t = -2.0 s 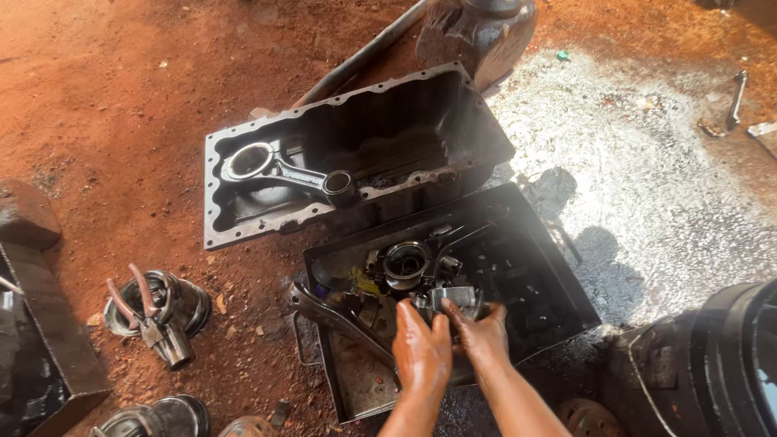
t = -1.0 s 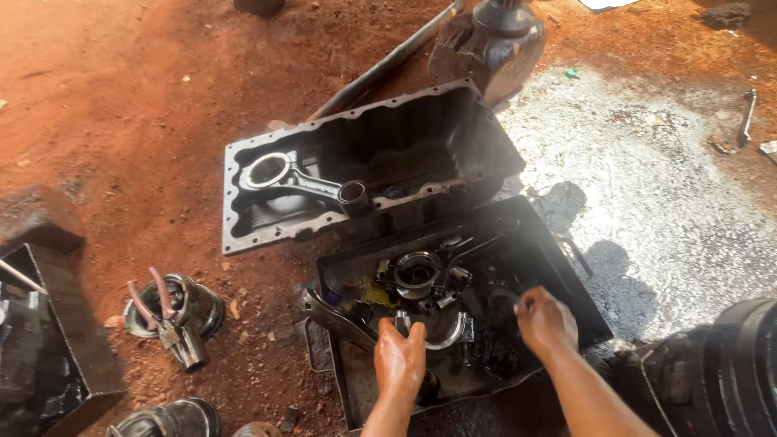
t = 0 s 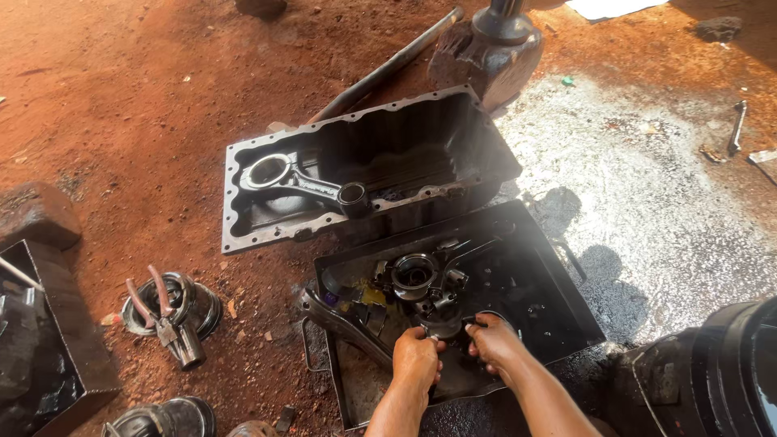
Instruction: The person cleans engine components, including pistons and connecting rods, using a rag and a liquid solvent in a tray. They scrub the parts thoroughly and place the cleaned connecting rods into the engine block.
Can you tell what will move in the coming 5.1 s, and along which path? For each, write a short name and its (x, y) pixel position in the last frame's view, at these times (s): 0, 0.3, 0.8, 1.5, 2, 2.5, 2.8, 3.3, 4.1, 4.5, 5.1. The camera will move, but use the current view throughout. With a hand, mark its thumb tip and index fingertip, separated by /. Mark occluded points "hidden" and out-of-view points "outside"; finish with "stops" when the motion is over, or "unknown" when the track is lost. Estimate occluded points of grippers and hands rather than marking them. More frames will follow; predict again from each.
black oily rag: hidden hidden (480, 347) (475, 312) (511, 287) (425, 318) (472, 285) (486, 276) (518, 314) (494, 326) (477, 285)
curved connecting rod cap: (441, 325) (439, 327) (449, 332) (436, 328) (436, 321) (435, 316) (434, 313) (440, 322) (440, 327) (446, 328) (426, 322)
pair of connecting rod bolts: hidden (426, 347) (409, 347) (419, 342) (430, 343) (432, 337) (433, 333) hidden hidden hidden (398, 321)
left hand: (431, 339)/(423, 331) (417, 314)/(434, 330) (413, 331)/(410, 325) (398, 312)/(423, 318) (425, 318)/(433, 319) (408, 303)/(433, 301) (422, 307)/(428, 308) (443, 359)/(438, 336) (449, 340)/(440, 335) (452, 342)/(444, 335) (406, 319)/(402, 326)
right hand: (471, 326)/(475, 321) (457, 316)/(455, 316) (474, 375)/(479, 326) (482, 285)/(476, 292) (511, 248)/(511, 252) (422, 314)/(431, 300) (486, 276)/(472, 273) (488, 246)/(480, 252) (506, 315)/(520, 306) (478, 330)/(496, 323) (456, 278)/(464, 264)

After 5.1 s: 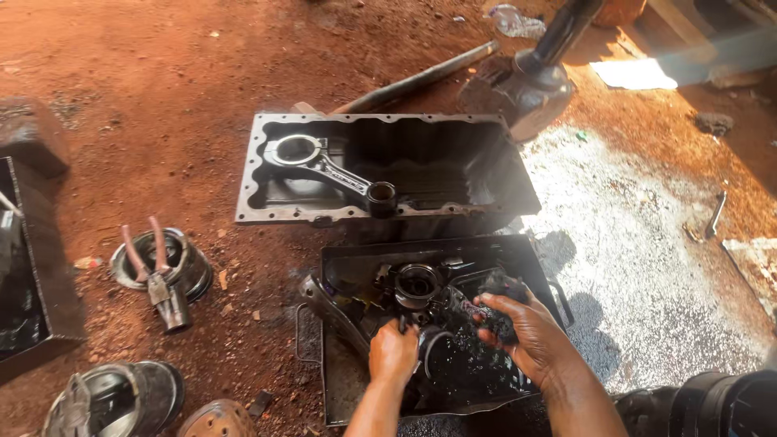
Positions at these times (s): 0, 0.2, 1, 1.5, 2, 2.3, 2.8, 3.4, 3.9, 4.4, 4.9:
black oily rag: (500, 306) (473, 299) (443, 320) (500, 353) (489, 349) (460, 362) (445, 334) (490, 330) (462, 353) (494, 316) (457, 308)
pair of connecting rod bolts: (403, 325) (431, 338) (421, 342) (414, 345) (423, 352) (420, 348) (415, 333) (425, 332) (428, 347) (429, 336) (432, 339)
left hand: (413, 325)/(405, 332) (415, 310)/(430, 319) (425, 312)/(447, 314) (416, 322)/(423, 332) (421, 334)/(423, 334) (405, 325)/(417, 337) (414, 318)/(427, 328) (411, 315)/(422, 322) (431, 334)/(433, 335) (404, 309)/(435, 317) (454, 319)/(467, 324)
right hand: (483, 295)/(488, 283) (459, 287)/(456, 265) (429, 319)/(445, 292) (486, 361)/(515, 342) (473, 349)/(487, 335) (459, 373)/(462, 350) (431, 344)/(433, 332) (486, 322)/(481, 325) (466, 364)/(472, 342) (487, 300)/(492, 283) (445, 277)/(433, 275)

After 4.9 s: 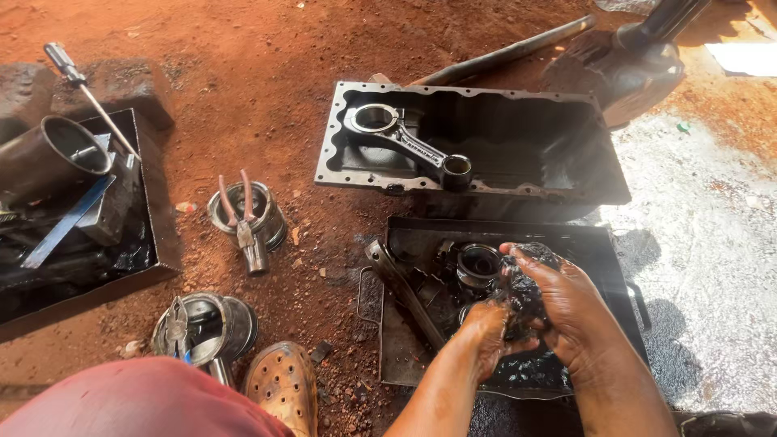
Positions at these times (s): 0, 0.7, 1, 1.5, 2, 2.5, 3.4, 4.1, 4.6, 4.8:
black oily rag: (527, 285) (548, 286) (552, 328) (526, 342) (511, 351) (513, 342) (509, 284) (527, 266) (522, 316) hidden
pair of connecting rod bolts: (491, 318) (495, 323) (489, 329) (479, 339) (482, 335) (479, 328) hidden hidden (475, 316) (469, 309)
left hand: (518, 301)/(531, 308) (502, 291)/(504, 302) (487, 299)/(494, 313) (488, 320)/(487, 325) (495, 320)/(489, 316) (460, 298)/(486, 312) (474, 287)/(503, 292) (497, 294)/(502, 304) (470, 290)/(483, 295) (474, 284)/(490, 287)
right hand: (518, 253)/(505, 250) (554, 238)/(547, 261) (536, 330)/(566, 316) (530, 339)/(543, 334) (520, 356)/(526, 347) (521, 347)/(523, 330) (497, 244)/(486, 246) (532, 213)/(519, 245) (512, 314)/(529, 306) (496, 301)/(500, 302)

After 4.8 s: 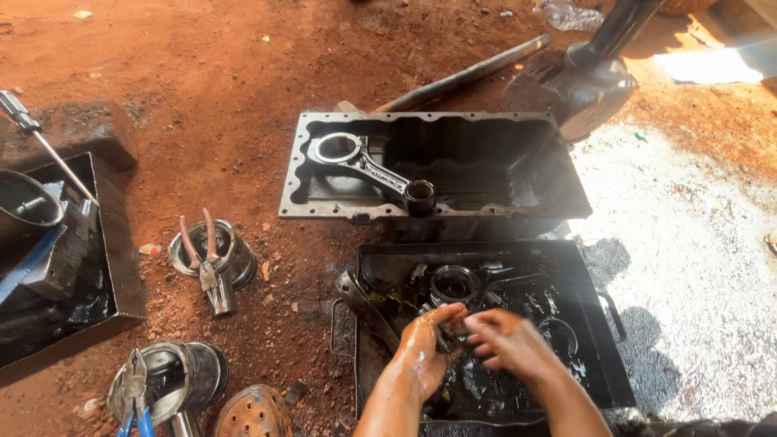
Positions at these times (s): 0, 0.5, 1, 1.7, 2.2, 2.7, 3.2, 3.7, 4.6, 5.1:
black oily rag: hidden hidden hidden hidden (513, 368) (560, 362) (555, 372) (593, 299) (560, 296) (510, 370)
dark oily connecting rod: (373, 317) (373, 317) (387, 328) (395, 329) (441, 319) (546, 366) (569, 367) (539, 326) (521, 313) (491, 322)
pair of connecting rod bolts: (442, 333) (483, 232) (432, 283) (464, 267) hidden hidden hidden hidden hidden hidden
left hand: (445, 307)/(461, 309) (496, 228)/(501, 221) (382, 313)/(371, 322) (441, 358)/(421, 367) (447, 302)/(455, 311) (539, 337)/(578, 367) (561, 346)/(603, 362) (526, 319)/(556, 323) (546, 272)/(524, 310) (484, 276)/(466, 278)
right hand: (468, 322)/(475, 322) (487, 263)/(483, 225) (432, 299)/(435, 298) (466, 274)/(467, 270) (531, 387)/(523, 352) (535, 390)/(551, 355) (544, 366)/(540, 373) (613, 275)/(596, 269) (583, 274)/(562, 275) (520, 383)/(504, 362)

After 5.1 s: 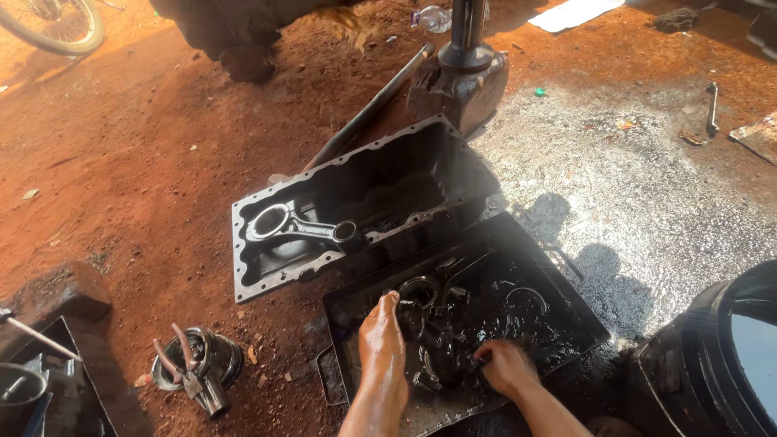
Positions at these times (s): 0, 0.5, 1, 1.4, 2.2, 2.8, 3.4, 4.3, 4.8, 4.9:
black oily rag: (482, 361) (389, 305) (437, 346) (507, 347) (412, 301) (487, 351) (484, 291) (346, 274) (441, 250) (469, 277)
dark oily connecting rod: (419, 330) (384, 320) (413, 327) (424, 338) (399, 321) (415, 336) (431, 328) (391, 301) (410, 313) (401, 324)
left hand: (392, 294)/(390, 299) (362, 292)/(378, 293) (373, 293)/(395, 299) (395, 293)/(411, 299) (380, 278)/(386, 314) (373, 285)/(372, 294) (405, 277)/(410, 294) (405, 306)/(396, 285) (386, 301)/(424, 308) (369, 300)/(390, 300)
right hand: (494, 369)/(476, 355) (403, 313)/(398, 299) (443, 357)/(442, 349) (502, 373)/(492, 336) (413, 324)/(427, 316) (495, 362)/(493, 338) (506, 255)/(486, 266) (317, 237)/(329, 263) (422, 249)/(433, 259) (452, 282)/(469, 270)

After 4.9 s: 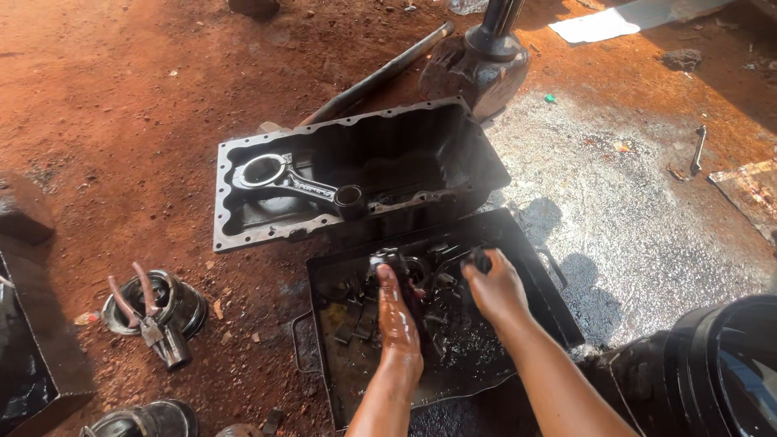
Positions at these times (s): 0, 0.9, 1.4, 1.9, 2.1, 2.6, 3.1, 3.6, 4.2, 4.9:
black oily rag: (481, 261) (470, 319) (465, 345) (448, 295) (414, 305) (390, 321) (448, 271) (477, 325) (487, 332) (411, 300)
dark oily connecting rod: (407, 297) (395, 326) (420, 348) (394, 340) (395, 337) (392, 308) (390, 311) (390, 314) (395, 318) (385, 323)
left hand: (379, 268)/(395, 272) (351, 301)/(389, 293) (389, 301)/(420, 323) (354, 309)/(394, 319) (357, 305)/(395, 316) (358, 291)/(385, 293) (398, 297)/(408, 305) (392, 305)/(406, 310) (396, 305)/(400, 312) (379, 296)/(398, 301)
right hand: (465, 263)/(480, 254) (449, 303)/(446, 336) (461, 347)/(457, 327) (431, 276)/(430, 266) (386, 293)/(383, 288) (339, 294)/(361, 326) (423, 237)/(435, 263) (469, 336)/(488, 307) (475, 349)/(496, 332) (391, 277)/(388, 272)

